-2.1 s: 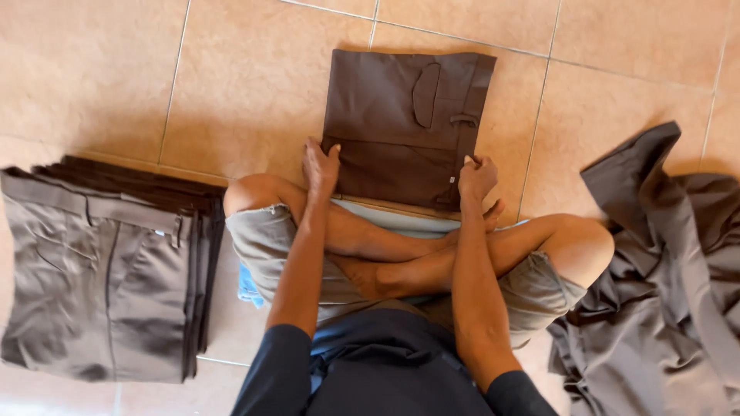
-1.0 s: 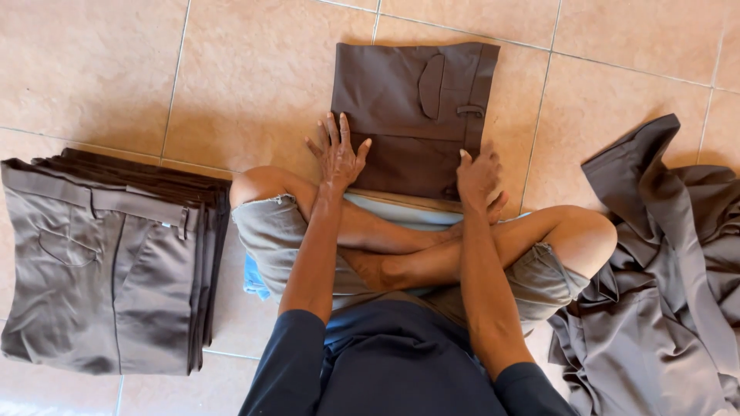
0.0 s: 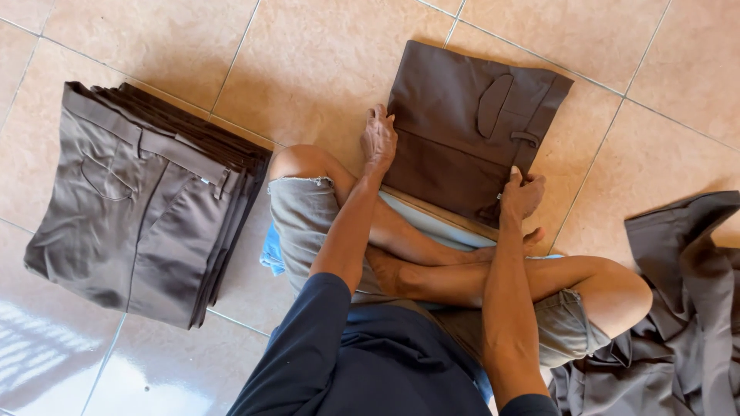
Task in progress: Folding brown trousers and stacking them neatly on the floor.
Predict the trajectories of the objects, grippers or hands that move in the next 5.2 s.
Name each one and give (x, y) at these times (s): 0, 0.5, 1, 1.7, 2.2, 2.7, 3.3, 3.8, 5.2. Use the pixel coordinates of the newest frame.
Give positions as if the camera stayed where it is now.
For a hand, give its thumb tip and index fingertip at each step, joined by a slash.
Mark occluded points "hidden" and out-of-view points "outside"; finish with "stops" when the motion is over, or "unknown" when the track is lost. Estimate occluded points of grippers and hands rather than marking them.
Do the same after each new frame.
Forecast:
folded brown trousers: (468, 133) (466, 134) (470, 131) (473, 131) (473, 133) (417, 124) outside (91, 216) (211, 176)
left hand: (393, 115)/(385, 115) (396, 115)/(381, 120) (401, 119)/(387, 119) (405, 117)/(388, 108) (403, 120)/(392, 112) (342, 118)/(332, 113) outside (115, 266)/(128, 273) (438, 165)/(434, 126)
right hand: (515, 166)/(528, 176) (517, 169)/(527, 178) (526, 169)/(531, 177) (529, 162)/(535, 171) (525, 163)/(532, 166) (507, 120)/(513, 119) (111, 84)/(112, 76) (167, 134)/(162, 123) (558, 190)/(588, 184)

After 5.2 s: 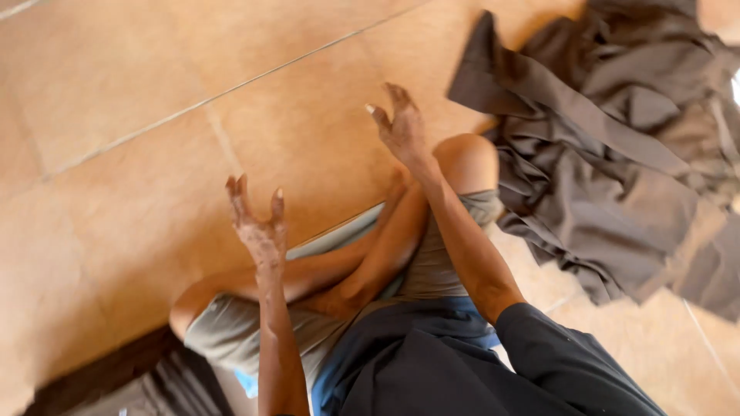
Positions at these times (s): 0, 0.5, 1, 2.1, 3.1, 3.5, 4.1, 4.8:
loose brown trousers: (601, 133) (601, 133) (601, 133) (583, 109) (567, 44) (352, 90) (300, 110) (303, 145)
left hand: (283, 193)/(245, 178) (536, 104)/(540, 61) (564, 146)/(578, 120) (534, 126)/(545, 113) (428, 42)/(427, 15) (212, 176)/(211, 161) (284, 179)/(261, 181) (260, 129)/(213, 110)
right hand: (375, 110)/(385, 85) (599, 145)/(634, 140) (600, 125)/(674, 120) (594, 134)/(687, 112) (469, 86)/(489, 87) (293, 155)/(301, 137) (334, 148)/(335, 127) (309, 242)/(305, 232)

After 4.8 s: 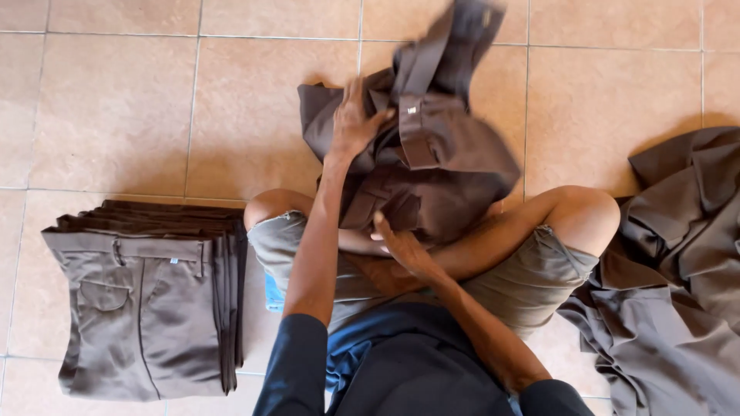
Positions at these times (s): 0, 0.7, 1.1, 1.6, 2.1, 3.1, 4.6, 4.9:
loose brown trousers: (422, 150) (405, 160) (401, 150) (450, 143) (428, 121) (400, 132) (390, 131) (386, 142)
left hand: (389, 114)/(362, 77) (325, 174)/(327, 169) (422, 162)/(424, 151) (409, 201)/(400, 170) (337, 113)/(307, 90) (394, 164)/(383, 167) (406, 147)/(406, 143) (293, 151)/(298, 155)
right hand: (373, 233)/(378, 224) (491, 150)/(495, 145) (420, 186)/(456, 110) (559, 151)/(558, 152) (547, 53)/(585, 28) (455, 146)/(453, 162) (449, 158)/(437, 147) (463, 181)/(450, 168)

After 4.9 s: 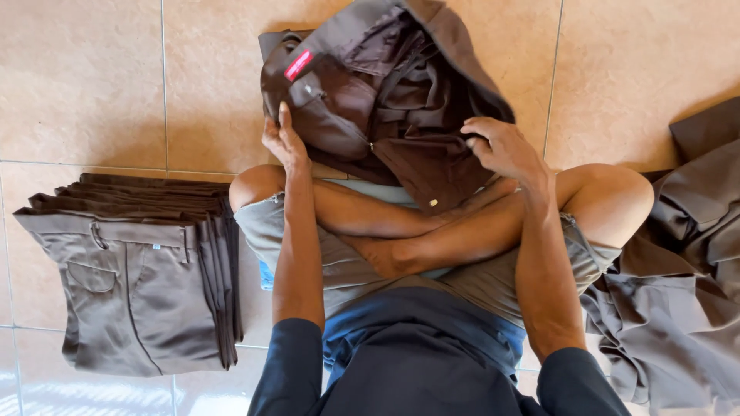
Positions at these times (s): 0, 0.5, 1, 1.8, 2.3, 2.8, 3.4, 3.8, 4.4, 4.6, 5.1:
loose brown trousers: (387, 98) (390, 103) (379, 102) (402, 84) (378, 88) (403, 58) (373, 60) (386, 70) (388, 86) (390, 88) (382, 95)
left hand: (282, 105)/(288, 111) (283, 110)/(291, 113) (380, 55)/(371, 30) (472, 132)/(477, 118) (513, 122)/(504, 93) (317, 12)/(313, 11) (227, 83)/(214, 90) (234, 119)/(227, 123) (231, 130)/(234, 130) stops
right hand: (474, 147)/(461, 131) (474, 180)/(459, 165) (482, 145)/(474, 135) (486, 130)/(489, 119) (345, 181)/(340, 139) (505, 114)/(507, 108) (467, 133)/(473, 130) (483, 119)/(485, 115) (441, 115)/(439, 106) (455, 116)/(449, 102) (464, 96)/(455, 93)

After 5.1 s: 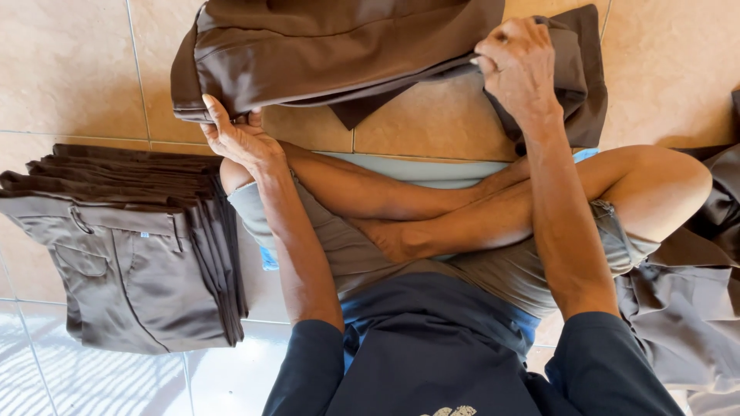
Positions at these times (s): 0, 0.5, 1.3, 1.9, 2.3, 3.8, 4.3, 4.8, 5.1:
loose brown trousers: (387, 52) (388, 52) (392, 59) (472, 64) outside (393, 46) (401, 47) (411, 40) (417, 35)
left hand: (205, 102)/(204, 91) (203, 100)/(203, 90) (197, 98)/(206, 93) (236, 26)/(235, 14) outside (303, 117)/(309, 99) (301, 120)/(304, 99) (297, 103)/(299, 82) (291, 102)/(298, 86)
right hand: (486, 54)/(475, 50) (470, 46)/(480, 48) (448, 115)/(468, 80) (680, 10)/(690, 39) (657, 33)/(675, 38) (487, 150)/(489, 127) outside (400, 106)/(406, 98) (358, 121)/(367, 106)

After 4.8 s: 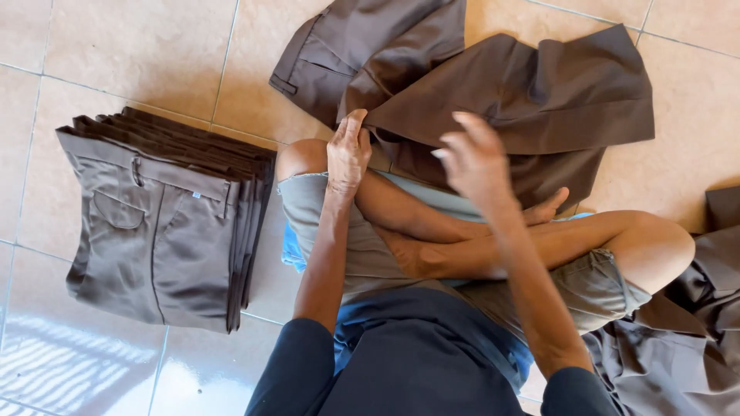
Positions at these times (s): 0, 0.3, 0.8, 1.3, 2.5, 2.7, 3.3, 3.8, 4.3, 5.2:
loose brown trousers: (462, 98) (464, 97) (459, 102) (472, 96) (481, 95) (477, 95) (493, 94) (479, 94) (467, 94) (469, 103)
left hand: (357, 127)/(366, 110) (353, 125)/(363, 113) (340, 122)/(349, 108) (329, 122)/(335, 107) (333, 123)/(336, 109) (331, 124)/(336, 109) (342, 124)/(344, 103) (328, 123)/(332, 104) (330, 123)/(334, 104) (363, 123)/(365, 112)
right hand: (444, 145)/(450, 139) (398, 156)/(409, 145) (460, 155)/(461, 141) (532, 145)/(530, 135) (607, 139)/(608, 133) (592, 144)/(578, 132) (680, 116)/(701, 109) (559, 175)/(565, 167) (625, 143)/(632, 141) (424, 153)/(433, 144)

